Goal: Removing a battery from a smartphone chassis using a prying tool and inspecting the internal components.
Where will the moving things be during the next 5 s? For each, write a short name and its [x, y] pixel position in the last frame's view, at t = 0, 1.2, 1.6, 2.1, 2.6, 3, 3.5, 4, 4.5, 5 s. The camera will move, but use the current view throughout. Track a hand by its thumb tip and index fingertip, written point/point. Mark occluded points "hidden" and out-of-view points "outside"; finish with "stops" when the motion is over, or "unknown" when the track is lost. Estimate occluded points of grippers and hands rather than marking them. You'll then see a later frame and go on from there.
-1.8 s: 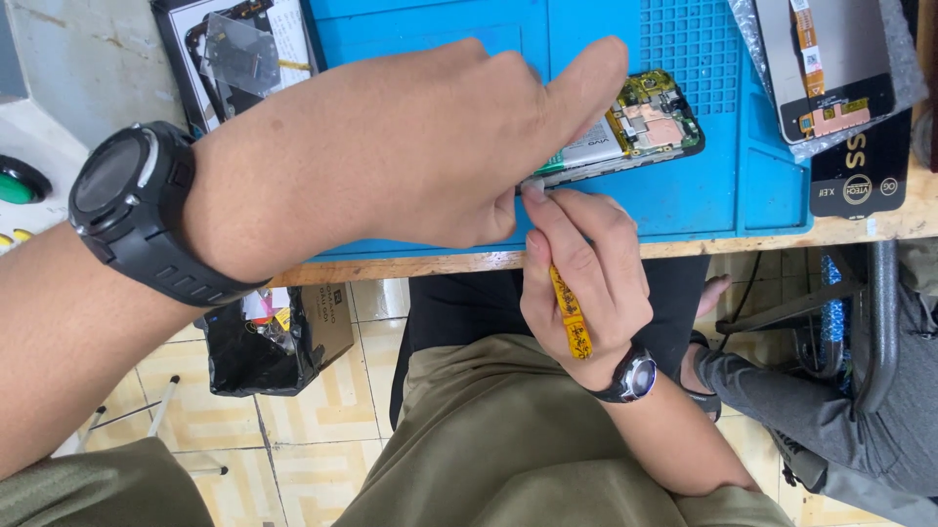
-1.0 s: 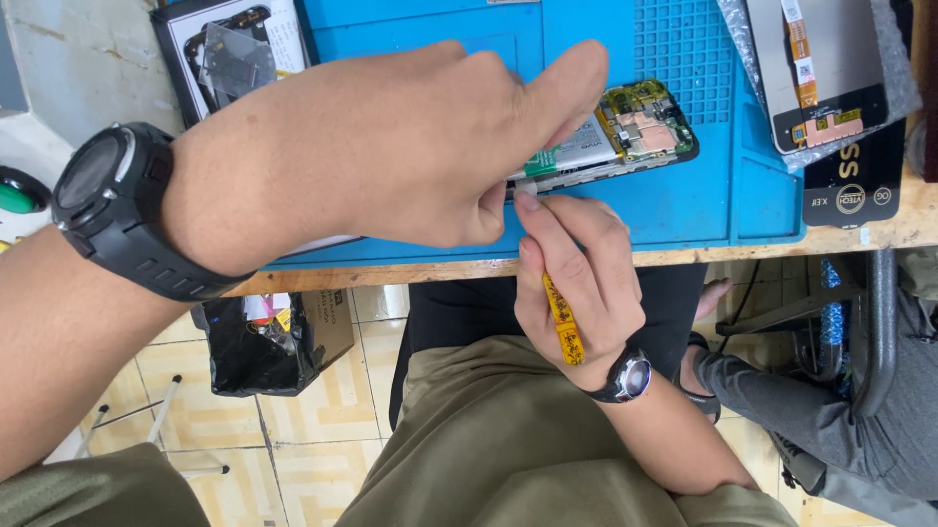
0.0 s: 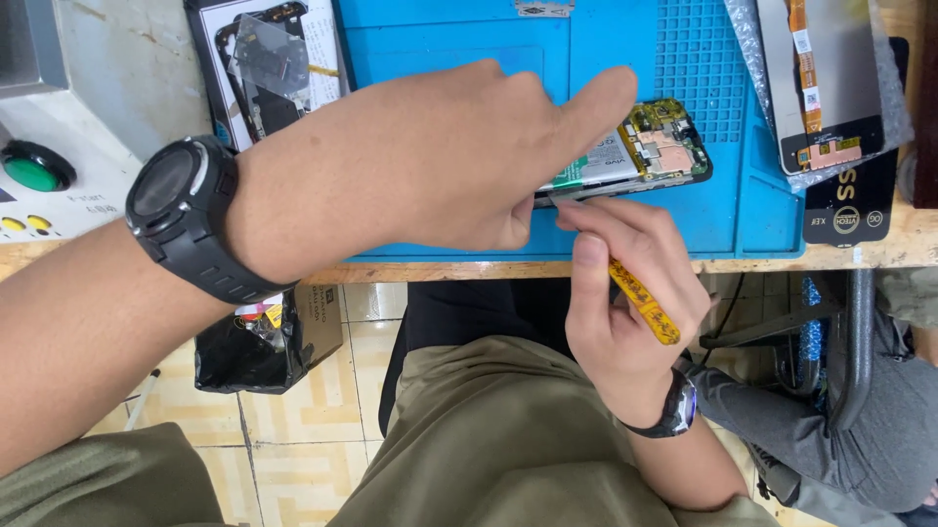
opened smartphone chassis: [604, 161] [615, 158] [623, 154] [620, 147] [593, 157] [627, 176] [601, 162] [592, 153] [587, 154] [645, 185]
white phone battery: [598, 161] [609, 145] [610, 140] [604, 132] [592, 102] [601, 130] [593, 111] [561, 113] [500, 119] [580, 209]
yellow-handled prying tool: [633, 293] [578, 299] [580, 297] [580, 291] [581, 293] [919, 304] outside hidden hidden hidden
left hand: [521, 199]/[612, 111] [497, 144]/[532, 168] [495, 179]/[530, 174] [490, 174]/[537, 180] [537, 170]/[531, 136] [563, 178]/[636, 6] [555, 144]/[565, 105] [545, 136]/[563, 95] [523, 130]/[493, 133] [596, 213]/[586, 208]
right hand: [591, 236]/[567, 213] [551, 239]/[547, 207] [557, 238]/[547, 204] [557, 229]/[548, 199] [556, 239]/[547, 209] [845, 323]/[800, 398] outside unknown

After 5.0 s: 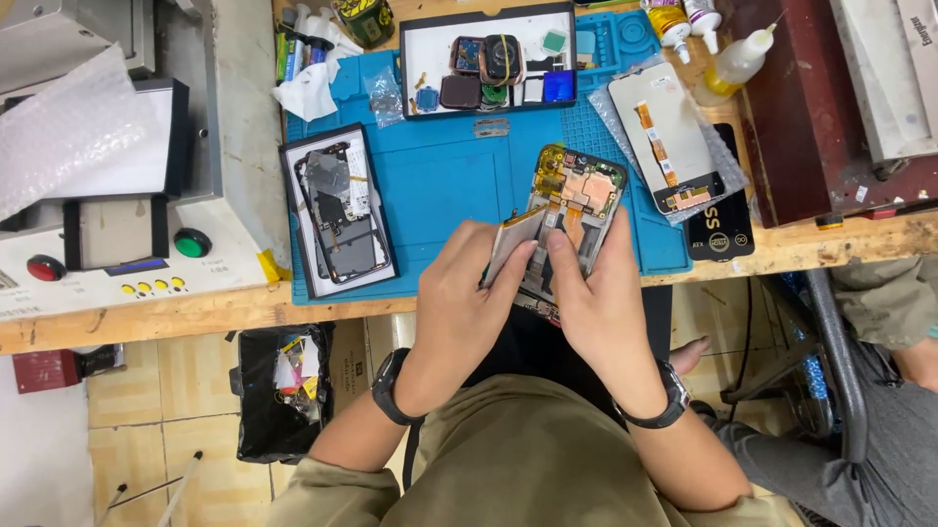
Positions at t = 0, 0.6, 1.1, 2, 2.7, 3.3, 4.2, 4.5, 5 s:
opened smartphone chassis: [567, 234] [531, 223] [573, 190] [582, 193] [581, 215] [602, 203] [629, 218] [625, 207] [590, 203]
white phone battery: [513, 243] [476, 333] [545, 410] [440, 227] stops
black adhesive tape strip: hidden [510, 292] [551, 265] [561, 267] [577, 282] [587, 315] [578, 316] [577, 314] [570, 293]
left hand: [528, 248]/[524, 246] [498, 328]/[492, 311] [540, 415]/[564, 410] [456, 216]/[415, 159] [550, 306]/[550, 245] [515, 308]/[505, 243] [538, 314]/[531, 281] [539, 309]/[531, 279] [536, 298]/[531, 270]
right hand: [561, 233]/[586, 187] [524, 208]/[528, 192] [562, 181]/[567, 149] [596, 181]/[629, 146] [594, 198]/[579, 179] [611, 214]/[612, 152] [638, 245]/[686, 168] [625, 233]/[662, 166] [599, 205]/[612, 145]

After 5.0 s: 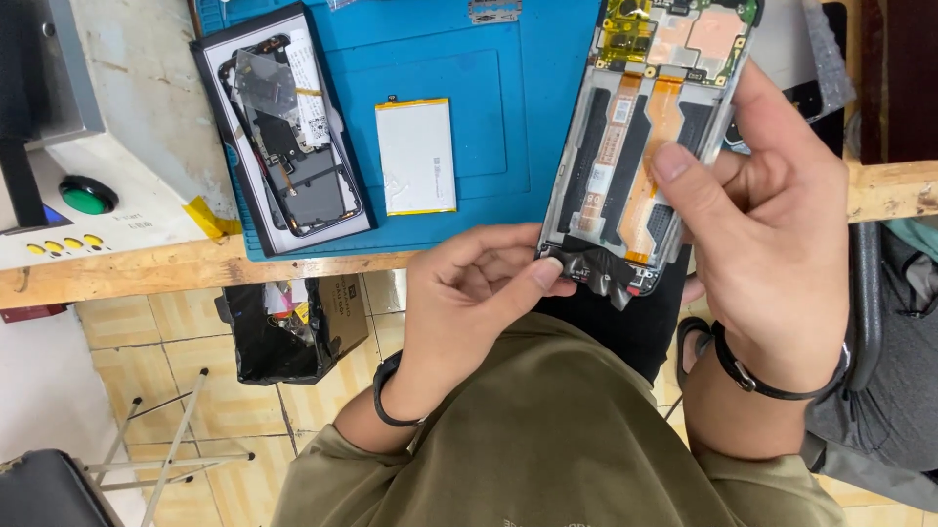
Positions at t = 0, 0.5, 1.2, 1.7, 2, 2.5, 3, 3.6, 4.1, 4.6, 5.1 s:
opened smartphone chassis: [642, 139] [623, 138] [636, 139] [646, 137] [663, 132] [670, 138] [691, 201] [681, 171] [719, 315] [635, 122] [609, 182]
black adhesive tape strip: [601, 272] [588, 258] [545, 271] [604, 267] [594, 287] [594, 291] [578, 305] [581, 313] [586, 347] [614, 284] [653, 277]
left hand: [551, 273]/[546, 231] [551, 269]/[501, 173] [527, 282]/[528, 268] [517, 260]/[499, 205] [543, 289]/[544, 250] [545, 279]/[534, 265] [546, 283]/[533, 259] [544, 284]/[530, 256] [547, 303]/[542, 274] [564, 301]/[540, 242] [568, 308]/[573, 288]
right hand: [659, 146]/[687, 40] [648, 140]/[666, 38] [662, 141]/[681, 32] [664, 140]/[686, 36] [677, 162]/[739, 48] [589, 269]/[720, 120] [590, 292]/[724, 199] [584, 296]/[730, 155] [590, 316]/[606, 259] [608, 269]/[679, 75] [637, 282]/[622, 132]

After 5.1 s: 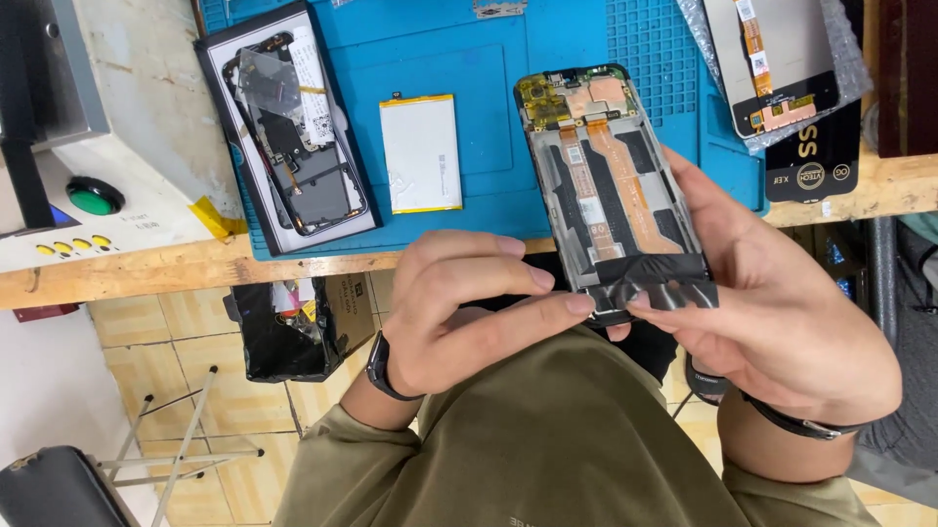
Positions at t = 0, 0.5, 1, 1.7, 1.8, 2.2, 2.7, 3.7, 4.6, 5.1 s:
opened smartphone chassis: [611, 187] [610, 193] [598, 198] [588, 200] [591, 196] [597, 187] [559, 220] [682, 129] [698, 194] [721, 190]
black adhesive tape strip: [657, 284] [653, 307] [668, 336] [672, 352] [673, 353] [677, 361] [666, 331] [620, 294] [632, 313] [633, 302]
left hand: [569, 316]/[575, 296] [564, 316]/[584, 325] [554, 337]/[559, 346] [568, 327]/[566, 363] [569, 328]/[566, 362] [562, 331]/[563, 363] [564, 342]/[572, 357] [565, 277]/[561, 267] [569, 275]/[557, 253] [573, 250]/[556, 222]
right hand: [640, 290]/[625, 135] [636, 310]/[623, 142] [632, 342]/[600, 159] [632, 357]/[607, 146] [634, 356]/[610, 144] [641, 356]/[635, 137] [632, 334]/[576, 176] [623, 279]/[777, 117] [605, 294]/[729, 188] [617, 249]/[824, 174]

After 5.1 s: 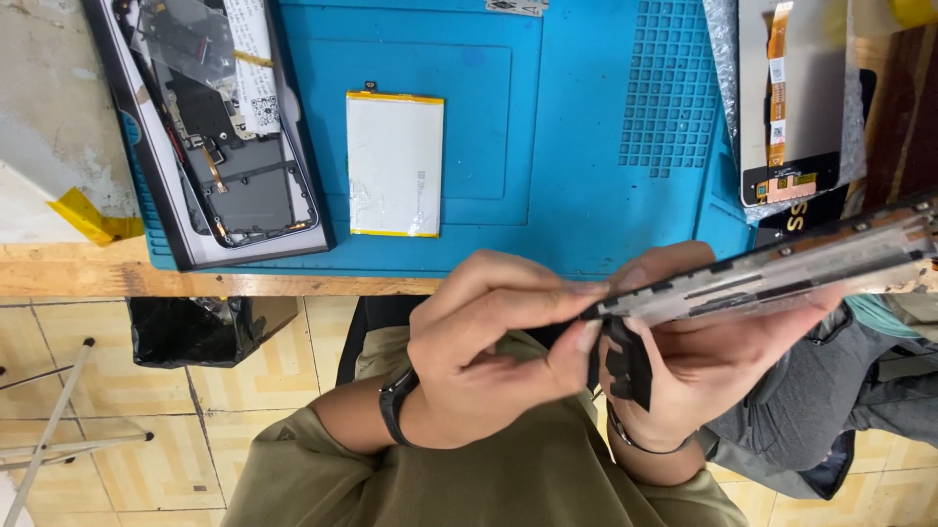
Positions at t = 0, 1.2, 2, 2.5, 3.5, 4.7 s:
opened smartphone chassis: [762, 278] [697, 146] [642, 178] [613, 197] [699, 181] [617, 225]
black adhesive tape strip: [626, 363] [587, 268] [599, 348] [594, 394] [515, 233] [489, 223]
left hand: [598, 331]/[581, 295] [568, 282]/[548, 214] [564, 344]/[597, 338] [565, 381]/[581, 383] [560, 329]/[546, 286] [570, 326]/[531, 291]
right hand: [619, 307]/[837, 258] [621, 278]/[736, 185] [663, 277]/[685, 179] [599, 332]/[632, 187] [613, 316]/[735, 201] [619, 303]/[651, 189]

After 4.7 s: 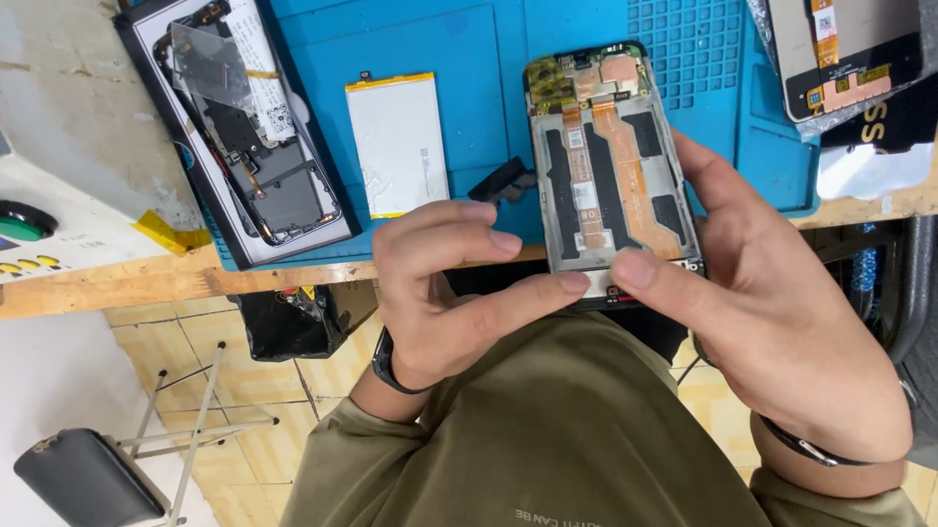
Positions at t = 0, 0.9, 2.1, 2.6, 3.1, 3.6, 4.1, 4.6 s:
opened smartphone chassis: [611, 173] [608, 204] [645, 158] [595, 238] [636, 182] [535, 226] [457, 287] [508, 264]
left hand: [575, 286]/[520, 253] [565, 327]/[566, 298] [581, 202]/[580, 154] [559, 377]/[587, 389] outside [349, 347]/[297, 313] [358, 300]/[331, 293] [420, 269]/[380, 270]
right hand: [618, 255]/[659, 129] [613, 354]/[626, 310] [710, 181]/[698, 133] [717, 288]/[646, 218] [670, 270]/[673, 199] [525, 303]/[560, 256] [442, 300]/[514, 251] [511, 256]/[540, 233]

